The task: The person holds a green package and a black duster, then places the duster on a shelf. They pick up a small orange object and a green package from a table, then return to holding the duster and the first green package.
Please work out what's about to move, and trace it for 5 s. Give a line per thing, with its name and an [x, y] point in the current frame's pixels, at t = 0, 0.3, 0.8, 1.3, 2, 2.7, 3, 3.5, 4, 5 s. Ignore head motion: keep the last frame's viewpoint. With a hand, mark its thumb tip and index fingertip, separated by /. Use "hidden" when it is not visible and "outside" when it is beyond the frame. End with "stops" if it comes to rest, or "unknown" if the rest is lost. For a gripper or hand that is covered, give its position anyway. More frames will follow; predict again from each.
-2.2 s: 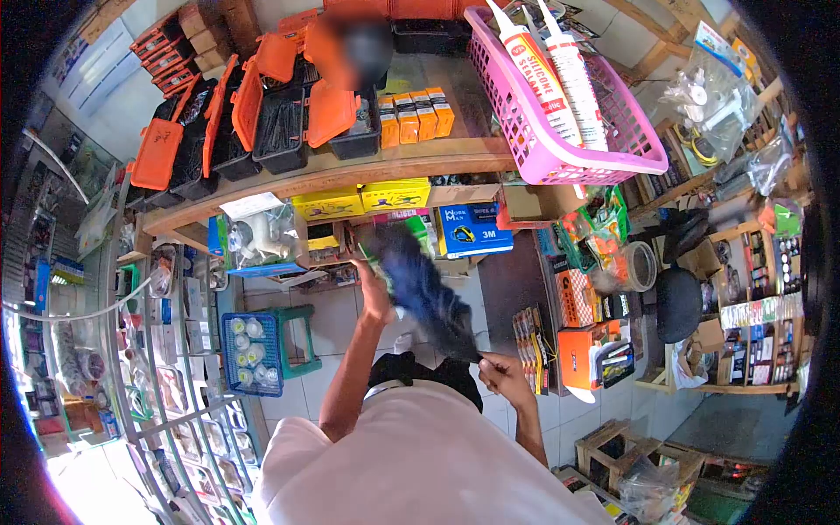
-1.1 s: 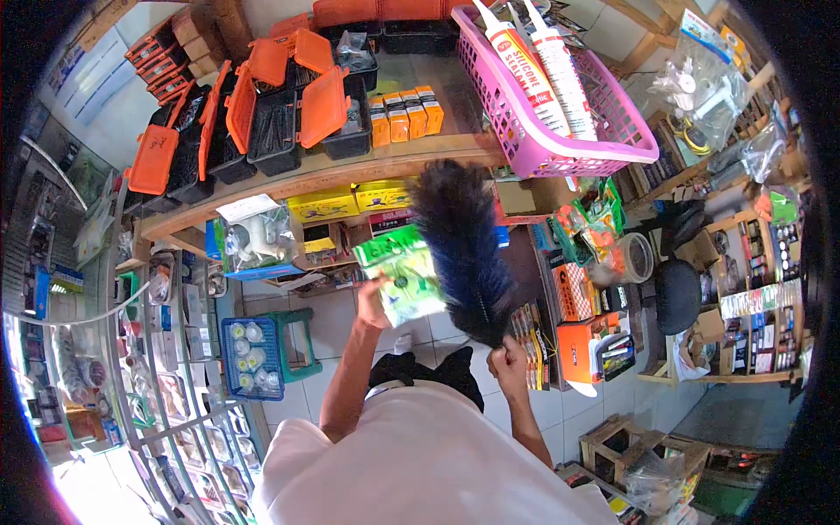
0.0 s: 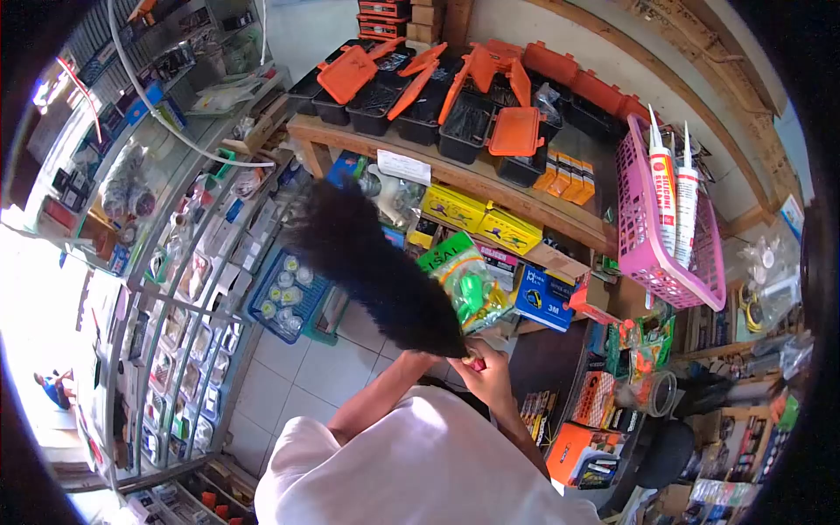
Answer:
black feather duster: [378, 278] [484, 274] [471, 320] [462, 334] [501, 298] [469, 301] [451, 313] [452, 313] [456, 311] [471, 307]
green package with green parts: [466, 282] [410, 254] [441, 243] [444, 251] [455, 274] [441, 267] [473, 266] [470, 268] [466, 262] [429, 266]
left hand: [440, 306]/[459, 299] [393, 254]/[426, 241] [418, 246]/[456, 245] [420, 266]/[449, 262] [422, 264]/[464, 263] [422, 267]/[459, 267] [416, 269]/[453, 267] [421, 274]/[453, 275] [405, 264]/[447, 257] [406, 259]/[440, 249]
right hand: [453, 356]/[461, 346] [497, 370]/[500, 375] [500, 400]/[508, 411] [504, 404]/[512, 414] [511, 386]/[517, 403] [493, 387]/[496, 400] [491, 389]/[491, 397] [489, 386]/[488, 399] [486, 391]/[490, 402] [498, 393]/[503, 405]

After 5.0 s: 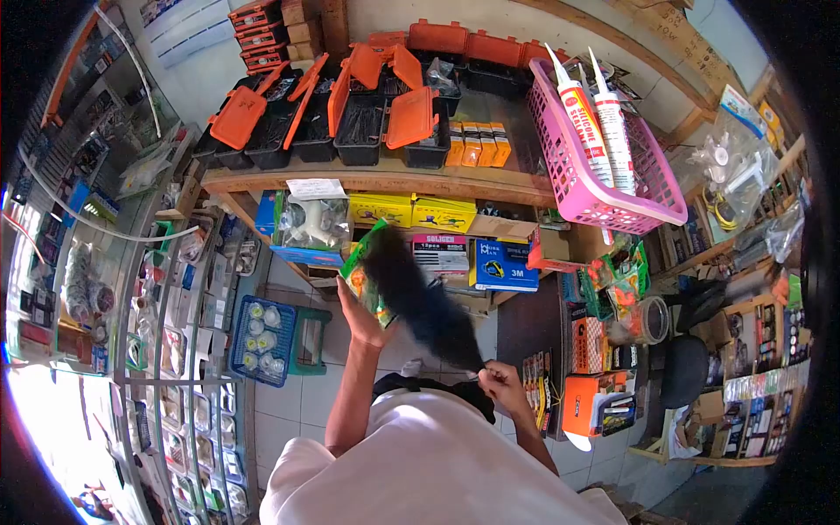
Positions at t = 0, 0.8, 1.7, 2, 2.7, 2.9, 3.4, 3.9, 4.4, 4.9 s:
black feather duster: [424, 302] [442, 306] [473, 315] [485, 305] [432, 326] [440, 311] [448, 297] [440, 301] [441, 311] [427, 332]
green package with green parts: [366, 277] [397, 303] [413, 317] [417, 306] [418, 257] [403, 266] [395, 278] [398, 296] [393, 295] [422, 272]
left hand: [341, 278]/[372, 257] [386, 282]/[405, 273] [411, 312]/[415, 298] [410, 311]/[423, 307] [400, 284]/[401, 271] [403, 296]/[405, 277] [404, 301]/[405, 282] [405, 294]/[402, 276] [403, 297]/[397, 281] [400, 300]/[396, 286]
right hand: [478, 376]/[487, 386] [488, 386]/[496, 397] [529, 383]/[537, 392] [537, 374]/[535, 384] [507, 370]/[504, 382] [503, 371]/[507, 385] [502, 363]/[508, 377] [496, 368]/[503, 381] [499, 371]/[502, 385] [499, 375]/[502, 388]

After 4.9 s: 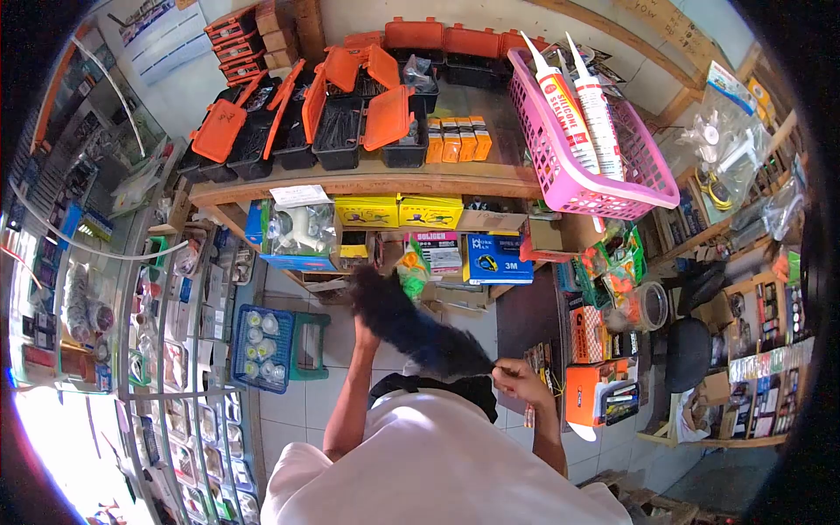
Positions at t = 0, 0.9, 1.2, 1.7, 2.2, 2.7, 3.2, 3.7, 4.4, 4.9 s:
black feather duster: [419, 332] [480, 204] [454, 208] [496, 210] [426, 308] [446, 302] [454, 294] [429, 324] [442, 319] [448, 295]
green package with green parts: [411, 272] [441, 314] [437, 317] [441, 314] [371, 253] [376, 256] [381, 261] [390, 262] [382, 278] [385, 289]
left hand: [391, 301]/[386, 287] [453, 348]/[464, 337] [445, 342]/[455, 332] [408, 303]/[450, 297] [342, 269]/[365, 253] [335, 271]/[367, 252] [339, 273]/[371, 254] [338, 278]/[368, 257] [334, 282]/[370, 258] [338, 285]/[373, 262]
right hand: [493, 371]/[497, 384] [468, 325]/[477, 320] [465, 321]/[469, 330] [457, 319]/[459, 330] [486, 376]/[488, 380] [488, 384]/[489, 384] [496, 380]/[502, 389] [493, 388]/[502, 397] [501, 381]/[509, 394] [499, 375]/[506, 389]

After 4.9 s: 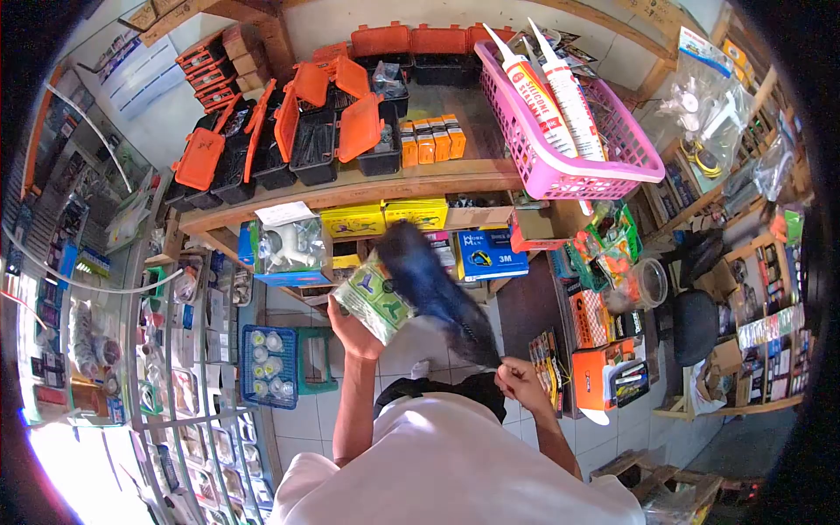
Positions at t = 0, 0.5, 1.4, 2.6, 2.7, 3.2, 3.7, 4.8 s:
black feather duster: [440, 295] [449, 291] [422, 300] [407, 333] [406, 334] [403, 343] [431, 259] [496, 178]
green package with green parts: [375, 297] [384, 293] [371, 304] [379, 273] [374, 274] [355, 280] [355, 288] [495, 240]
left hand: [329, 297]/[361, 271] [332, 295]/[366, 271] [333, 291]/[365, 268] [332, 304]/[337, 278] [309, 310]/[335, 278] [298, 306]/[332, 275] [324, 293]/[344, 274] [453, 248]/[456, 245]
right hand: [499, 370]/[508, 383] [499, 364]/[510, 378] [485, 374]/[498, 386] [481, 385]/[495, 392] [481, 387]/[494, 392] [481, 383]/[497, 391] [498, 350]/[505, 365] [536, 232]/[525, 220]

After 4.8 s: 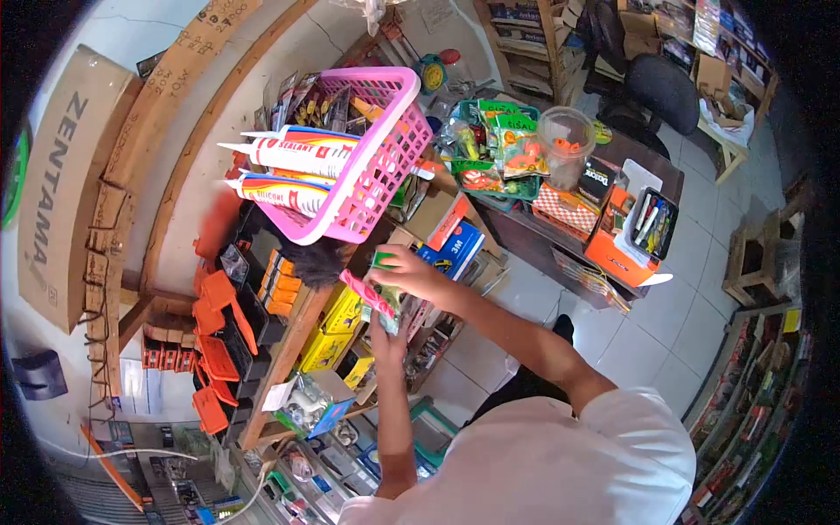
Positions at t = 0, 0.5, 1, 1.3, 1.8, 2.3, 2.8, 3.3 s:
green package with green parts: [386, 289] [425, 206] [440, 213] [441, 206] stops
green package with orange parts: [521, 146] [521, 146] [521, 146] [521, 146] [521, 146] [521, 146] [521, 146] [514, 162]
left hand: [382, 313]/[385, 305] [405, 227]/[399, 204] [432, 227]/[422, 220] [435, 213]/[421, 199] [417, 194]/[413, 197] [395, 199]/[389, 191] [377, 190]/[379, 182] [411, 186]/[408, 184]
right hand: [378, 273]/[384, 255] [581, 320]/[576, 320] [576, 272]/[571, 274] [565, 249]/[560, 251] [559, 249]/[556, 249] [523, 172]/[521, 180] [520, 158]/[520, 173] [523, 177]/[527, 197]

